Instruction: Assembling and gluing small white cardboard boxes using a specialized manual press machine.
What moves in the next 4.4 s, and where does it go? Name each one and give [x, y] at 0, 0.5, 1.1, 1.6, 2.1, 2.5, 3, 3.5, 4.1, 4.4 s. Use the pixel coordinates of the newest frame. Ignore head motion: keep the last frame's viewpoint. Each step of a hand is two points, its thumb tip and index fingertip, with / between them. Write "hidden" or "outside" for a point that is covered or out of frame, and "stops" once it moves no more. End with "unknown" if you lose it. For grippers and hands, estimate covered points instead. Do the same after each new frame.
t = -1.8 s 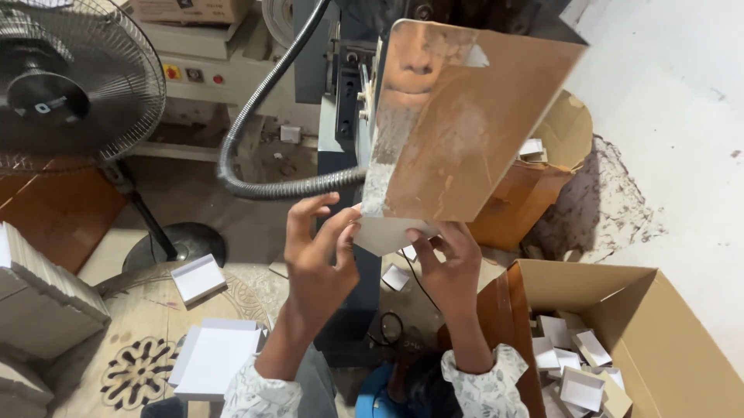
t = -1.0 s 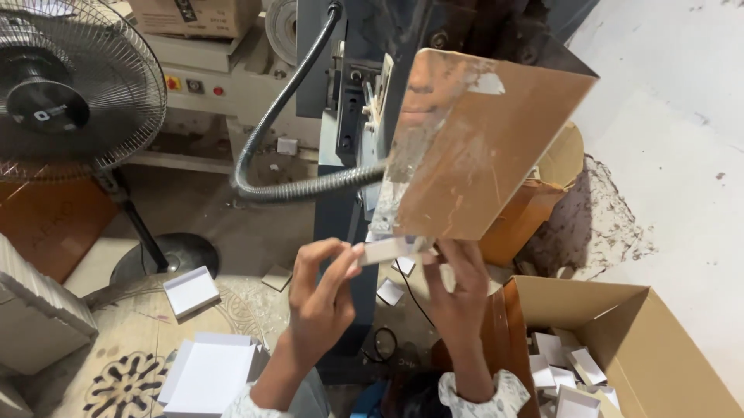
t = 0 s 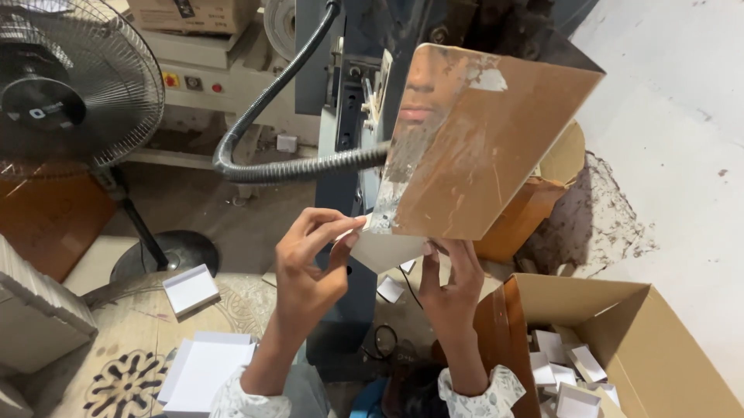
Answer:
small white cardboard box: [387, 247] [402, 251] [384, 240] [388, 246] [393, 274] [400, 396] [633, 358] [600, 387] stops
small white cardboard box: [209, 372] [209, 372] [209, 372] [209, 372] [209, 372] [209, 372] [209, 363] [284, 354] [390, 257] [387, 258]
left hand: [344, 244]/[360, 216] [373, 265]/[392, 253] [351, 240]/[361, 218] [352, 245]/[360, 223] [367, 314]/[338, 233] outside/[351, 322] [272, 365]/[249, 356] [268, 371]/[266, 369] [352, 245]/[364, 222] [352, 245]/[362, 225]
right hand: [432, 248]/[432, 233] [427, 262]/[431, 238] [420, 243]/[427, 217] [413, 248]/[423, 220] [420, 306]/[414, 289] outside outside/[657, 400] [471, 397]/[482, 367] [417, 257]/[428, 251] [414, 258]/[422, 249]

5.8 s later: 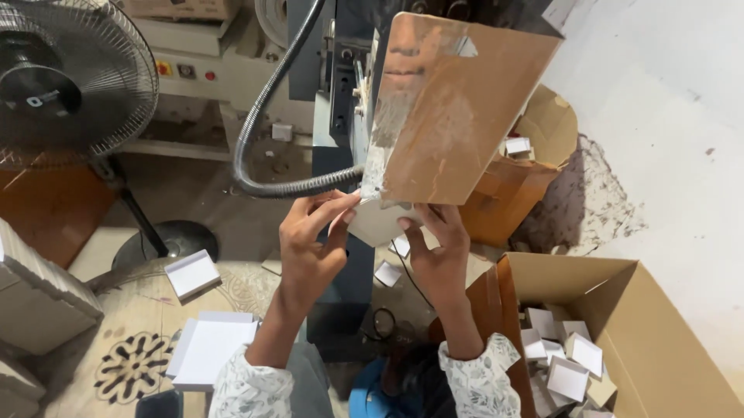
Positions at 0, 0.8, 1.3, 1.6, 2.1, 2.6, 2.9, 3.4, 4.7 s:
small white cardboard box: [382, 219] [379, 215] [386, 282] [415, 341] [560, 352] stops
small white cardboard box: [214, 351] [214, 351] [214, 351] [214, 351] [215, 342] [393, 228] [377, 208] [377, 210] [389, 223]
left hand: [346, 216]/[358, 191] [345, 212]/[354, 190] [359, 348]/[334, 236] [366, 412]/[337, 290] [244, 348]/[240, 352] [357, 232]/[353, 202] [344, 209]/[355, 181] [348, 208]/[354, 189] [371, 233]/[379, 220]
right hand: [401, 221]/[410, 199] [399, 216]/[409, 191] [393, 332]/[389, 322] outside/[449, 340] [472, 363]/[492, 328] [395, 244]/[422, 208] [404, 215]/[412, 200] [407, 220]/[418, 199] [400, 231]/[410, 199]

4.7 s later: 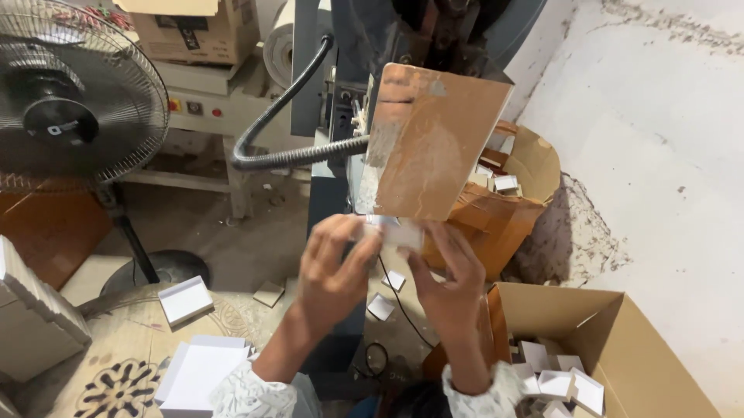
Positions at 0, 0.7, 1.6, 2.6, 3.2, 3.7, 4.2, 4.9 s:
small white cardboard box: [392, 232] [382, 238] [572, 361] [556, 370] stops
small white cardboard box: [203, 374] [203, 374] [216, 358] [384, 248] [401, 240] [381, 240] [382, 240] [377, 237]
left hand: [373, 248]/[382, 235] [359, 252]/[336, 208] [253, 368]/[232, 375] [351, 239]/[354, 217] [365, 247]/[383, 228] [352, 234]/[361, 216] [348, 234]/[358, 212] [345, 233]/[353, 210]
right hand: [400, 248]/[410, 218] [404, 260]/[409, 240] [540, 405]/[606, 380] [399, 259]/[412, 231] [407, 256]/[421, 228] [401, 243]/[409, 222] [405, 242]/[412, 220] [395, 238]/[406, 216]

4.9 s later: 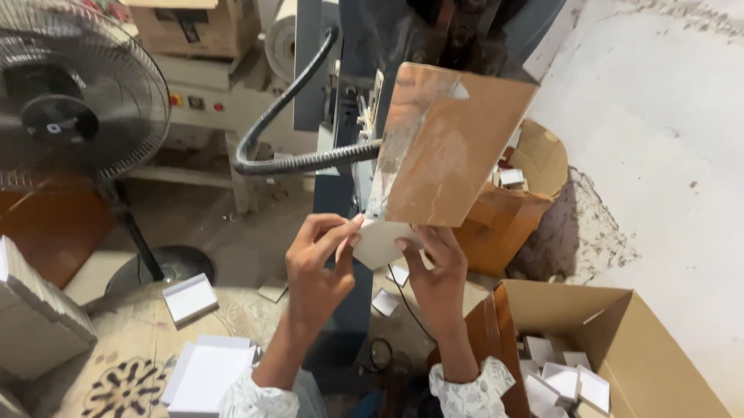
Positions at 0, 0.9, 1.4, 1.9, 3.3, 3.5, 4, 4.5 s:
small white cardboard box: [382, 243] [429, 294] hidden hidden hidden hidden hidden hidden
small white cardboard box: [212, 374] [212, 374] [212, 374] [238, 348] [400, 240] [400, 240] [420, 233] [399, 238]
left hand: [352, 239]/[359, 216] [390, 375]/[376, 271] [395, 409]/[371, 320] [272, 360]/[257, 371] [364, 238]/[372, 219] [364, 240]/[373, 219] [385, 248]/[396, 233] [371, 242]/[381, 228]
right hand: [401, 244]/[411, 222] [469, 300]/[462, 286] unknown

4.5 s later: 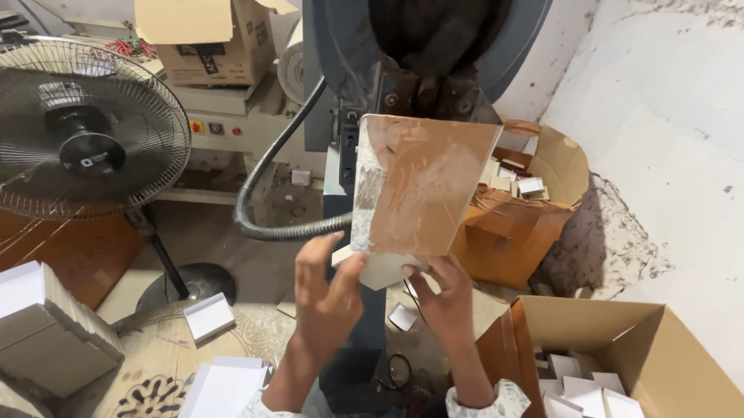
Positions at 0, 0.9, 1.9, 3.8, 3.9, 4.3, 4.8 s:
small white cardboard box: [378, 267] [401, 272] [387, 275] [608, 401] stops
small white cardboard box: [226, 390] [226, 390] [226, 390] [234, 376] [236, 377] [234, 369] [377, 347]
left hand: [356, 266]/[363, 253] [374, 276]/[388, 262] [366, 295]/[344, 246] [272, 390]/[263, 395] [266, 393]/[261, 394] [258, 387]/[255, 391] [344, 343]/[340, 325]
right hand: [409, 276]/[412, 256] [407, 280]/[418, 253] [409, 294]/[413, 268] unknown

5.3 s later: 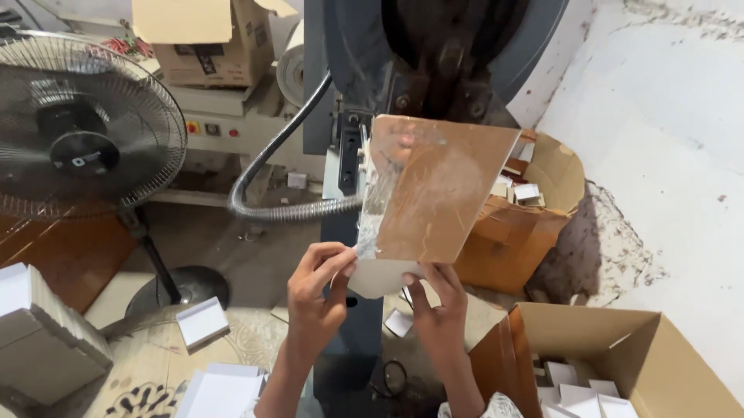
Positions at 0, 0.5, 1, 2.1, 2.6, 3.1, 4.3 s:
small white cardboard box: [381, 276] [383, 284] [366, 278] [373, 287] [350, 285] [355, 356] outside
left hand: [348, 269]/[355, 252] [360, 283]/[362, 268] [348, 276]/[352, 250] [367, 294]/[373, 286] [331, 280]/[338, 253] [345, 387]/[329, 288] outside/[346, 373]
right hand: [408, 280]/[417, 260] [406, 292]/[426, 262] [408, 282]/[414, 264] [394, 292]/[404, 266] [386, 281]/[397, 257] [392, 374]/[384, 356] outside/[416, 416]

